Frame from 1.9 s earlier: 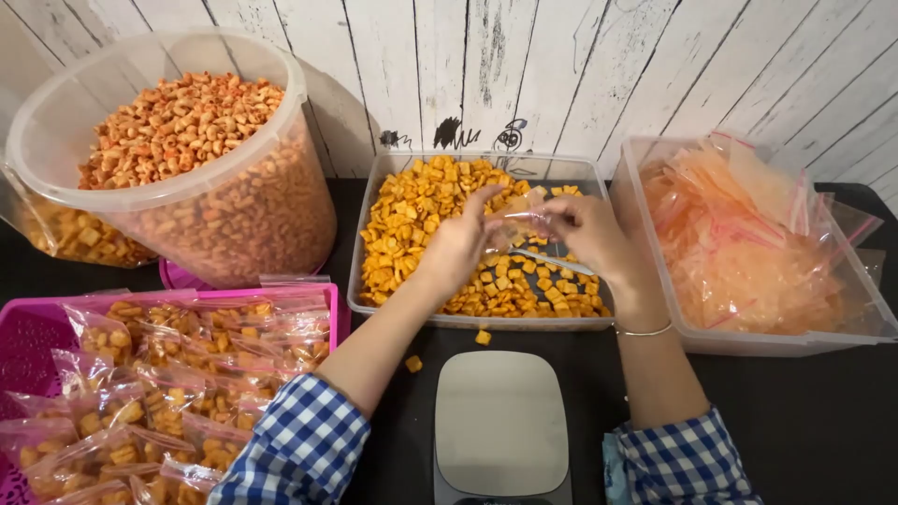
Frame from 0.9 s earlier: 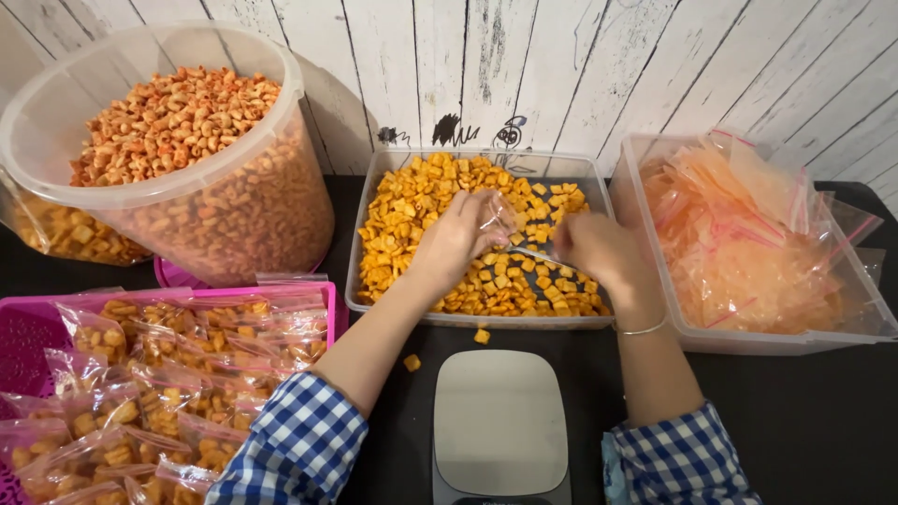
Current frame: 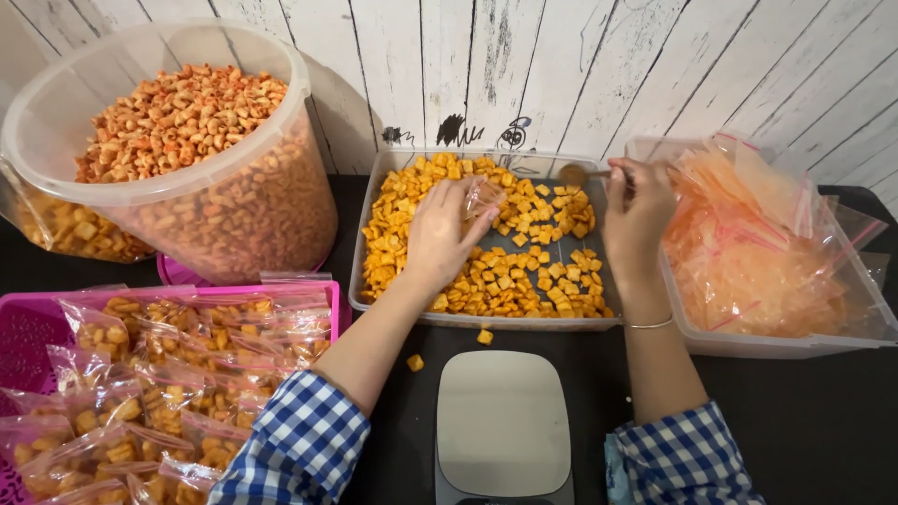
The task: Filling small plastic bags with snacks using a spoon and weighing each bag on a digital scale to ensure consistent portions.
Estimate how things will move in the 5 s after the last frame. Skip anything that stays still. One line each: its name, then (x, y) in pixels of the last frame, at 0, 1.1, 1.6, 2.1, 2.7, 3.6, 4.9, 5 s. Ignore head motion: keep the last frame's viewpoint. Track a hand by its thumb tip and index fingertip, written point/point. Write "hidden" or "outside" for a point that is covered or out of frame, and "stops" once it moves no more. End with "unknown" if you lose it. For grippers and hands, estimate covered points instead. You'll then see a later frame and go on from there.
metal spoon: (606, 174) (562, 256) (535, 244) (577, 202) (526, 201) (538, 234) (585, 199) (562, 214)
small clear zip bag: (480, 202) (478, 204) (481, 203) (477, 203) (484, 219) (475, 201) stops
right hand: (613, 168)/(608, 165) (556, 218)/(568, 227) (567, 205)/(564, 206) (637, 171)/(634, 171) (553, 190)/(551, 186) (576, 200)/(574, 197) (628, 165)/(623, 160) (602, 175)/(596, 174)

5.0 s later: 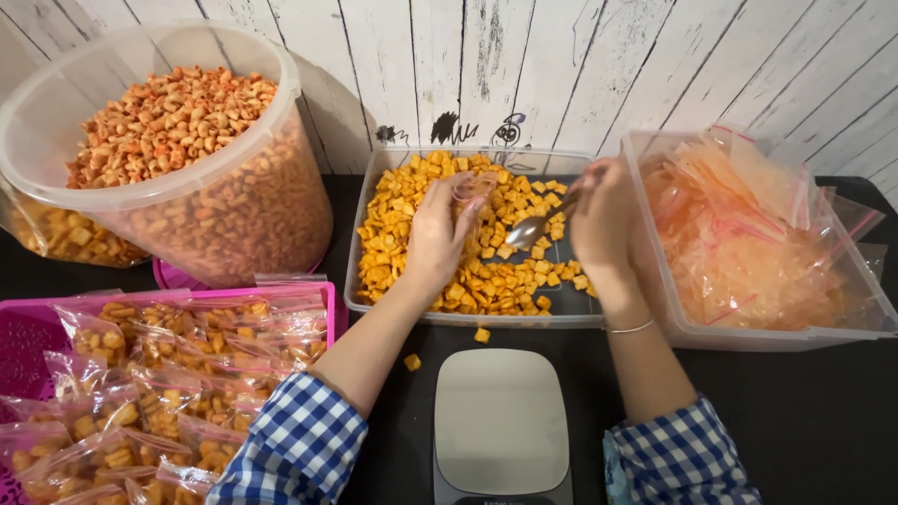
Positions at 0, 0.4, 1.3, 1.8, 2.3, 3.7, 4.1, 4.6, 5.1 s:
metal spoon: (556, 210) (512, 233) (541, 218) (563, 178) (554, 174) (565, 169) (538, 223) (538, 234) (537, 245)
small clear zip bag: (473, 202) (463, 192) (460, 190) (486, 226) (478, 213) (479, 223) (479, 232) (488, 241) (505, 233)
left hand: (482, 201)/(470, 177) (476, 194)/(460, 165) (471, 192)/(448, 155) (500, 221)/(475, 173) (489, 208)/(463, 165) (495, 217)/(465, 169) (505, 221)/(488, 197) (510, 214)/(494, 194) (510, 280)/(503, 210)
right hand: (595, 170)/(590, 170) (545, 205)/(545, 199) (595, 188)/(601, 178) (624, 160)/(630, 150) (606, 180)/(611, 176) (621, 163)/(627, 160) (564, 217)/(564, 209) (497, 238)/(496, 216) (530, 202)/(535, 197)

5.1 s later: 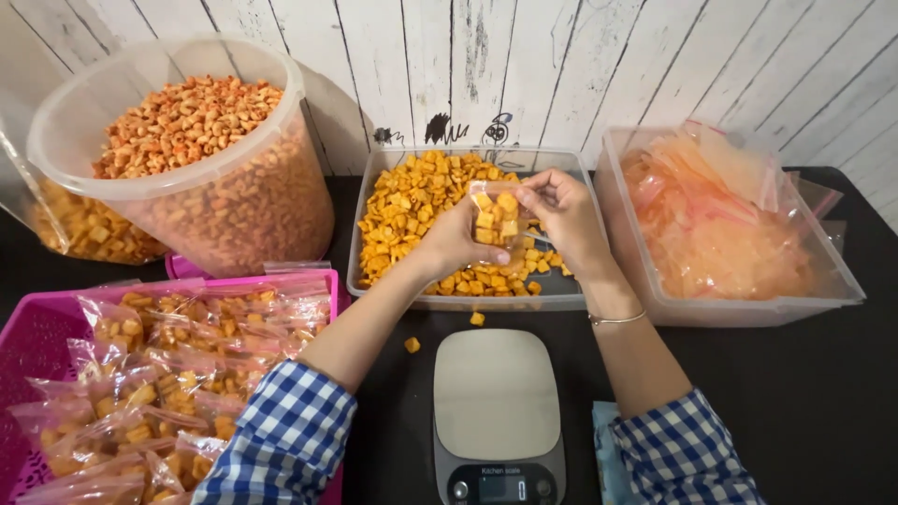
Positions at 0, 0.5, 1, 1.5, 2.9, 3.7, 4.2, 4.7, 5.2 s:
small clear zip bag: (495, 220) (488, 272) (496, 381) (492, 400) (489, 401) (488, 404) (181, 493) outside outside
left hand: (502, 264)/(493, 200) (478, 229)/(478, 226) (480, 328)/(479, 302) (474, 336)/(469, 315) (468, 334)/(464, 320) (483, 331)/(476, 315) (242, 301)/(263, 295) outside (58, 414)/(18, 392)
right hand: (517, 190)/(522, 186) (498, 237)/(508, 205) (503, 321)/(505, 308) (507, 325)/(513, 301) (495, 337)/(498, 327) (513, 330)/(517, 312) (414, 313)/(411, 299) (299, 419)/(290, 402) (305, 419)/(296, 405)

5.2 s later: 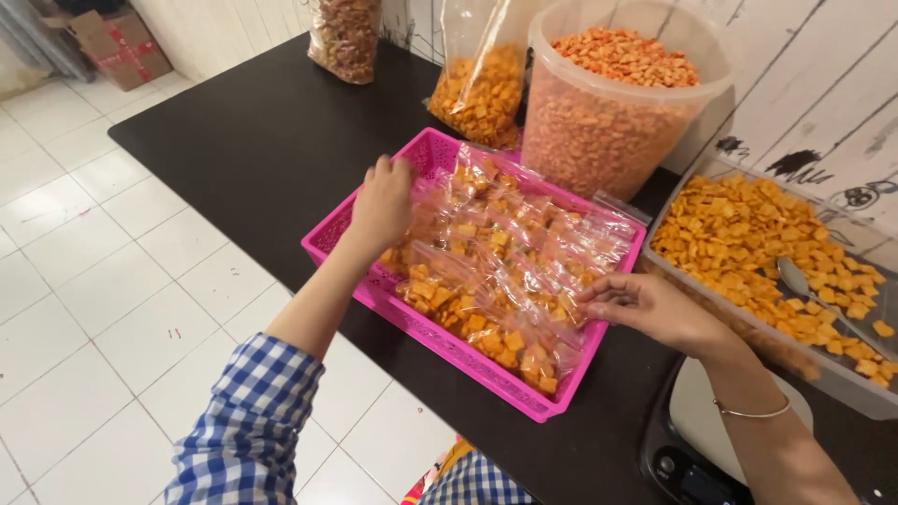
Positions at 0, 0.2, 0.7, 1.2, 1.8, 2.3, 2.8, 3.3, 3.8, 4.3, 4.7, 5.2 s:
small clear zip bag: hidden hidden hidden hidden outside outside outside (826, 284) (816, 245) (805, 247) (822, 271) (827, 270)
left hand: (410, 205)/(404, 178) (525, 176)/(525, 155) (826, 341)/(807, 333) (821, 336)/(775, 343) (818, 337)/(779, 345) (827, 338)/(789, 347) (845, 300)/(806, 322) (811, 253)/(803, 261) (813, 271)/(805, 266) (807, 286)/(792, 275) (854, 271)/(840, 199) (828, 256)/(843, 233)
right hand: (589, 310)/(576, 298) (629, 308)/(617, 292) outside outside outside outside outside (838, 286)/(853, 270) (815, 263)/(822, 244) (826, 271)/(810, 264) (845, 280)/(828, 269) (851, 282)/(872, 286)

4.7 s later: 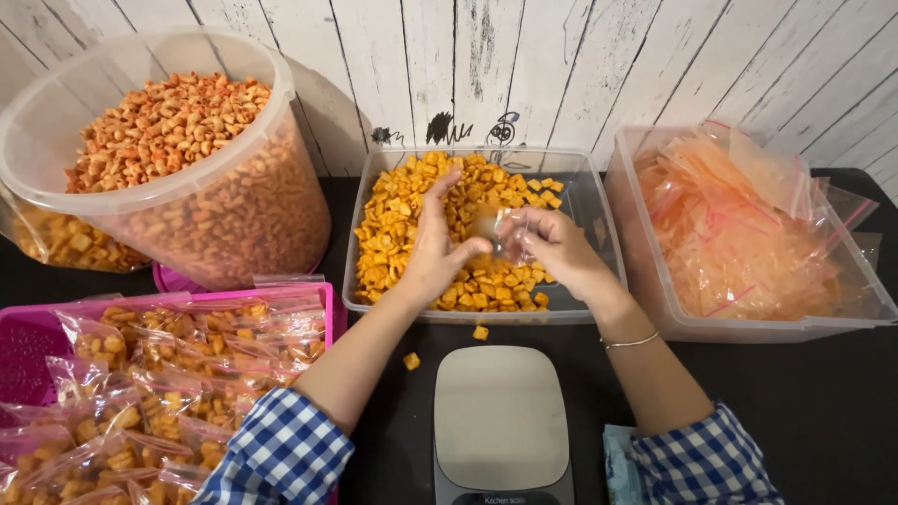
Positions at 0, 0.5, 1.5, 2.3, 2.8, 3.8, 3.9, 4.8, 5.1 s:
metal spoon: (536, 243) (536, 243) (536, 243) (540, 212) (525, 248) (541, 209) (527, 213) (555, 207) (515, 242)
small clear zip bag: (497, 233) (499, 229) (500, 240) (478, 212) (477, 214) (478, 227) (479, 227) (453, 207) (453, 206)
left hand: (498, 241)/(460, 173) (487, 224)/(487, 195) (502, 258)/(500, 223) (480, 223)/(463, 221) (484, 227)/(464, 218) (491, 240)/(477, 206) (492, 246)/(474, 204) (467, 208)/(455, 186) (472, 210)/(451, 179)
right hand: (515, 231)/(499, 229) (525, 224)/(537, 221) (519, 230)/(520, 221) (562, 200)/(568, 198) (543, 219)/(541, 214) (587, 183)/(584, 180) (567, 191)/(564, 186) (593, 182)/(587, 176) (540, 215)/(537, 213)

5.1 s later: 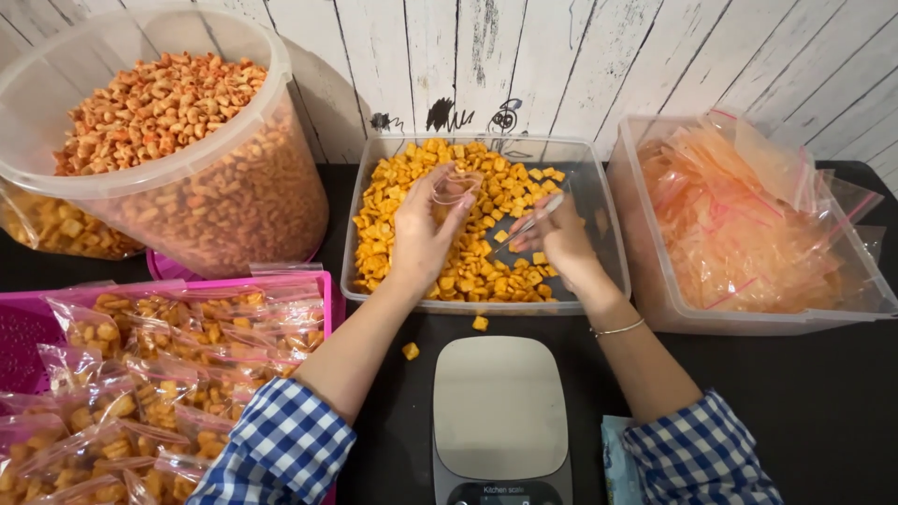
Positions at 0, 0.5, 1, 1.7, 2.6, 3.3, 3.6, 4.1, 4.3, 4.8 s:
metal spoon: (516, 233) (551, 211) (552, 177) (530, 218) (582, 173) (535, 188) (542, 187) (532, 225) (522, 239) (537, 250)
small clear zip bag: (455, 195) (442, 192) (475, 211) (456, 198) (473, 213) (468, 214) (468, 211) (468, 213) (476, 220) (493, 241)
left hand: (474, 199)/(453, 167) (465, 192)/(434, 152) (499, 224)/(463, 167) (476, 200)/(444, 157) (500, 223)/(466, 167) (490, 216)/(445, 162) (489, 213)/(454, 163) (483, 206)/(457, 176) (474, 196)/(474, 184) (546, 259)/(497, 189)
right hand: (542, 205)/(539, 203) (591, 185)/(594, 184) (602, 168)/(607, 163) (561, 190)/(560, 188) (634, 160)/(640, 157) (569, 195)/(579, 192) (583, 198)/(586, 190) (562, 210)/(566, 205) (536, 236)/(549, 228) (509, 206)/(512, 202)

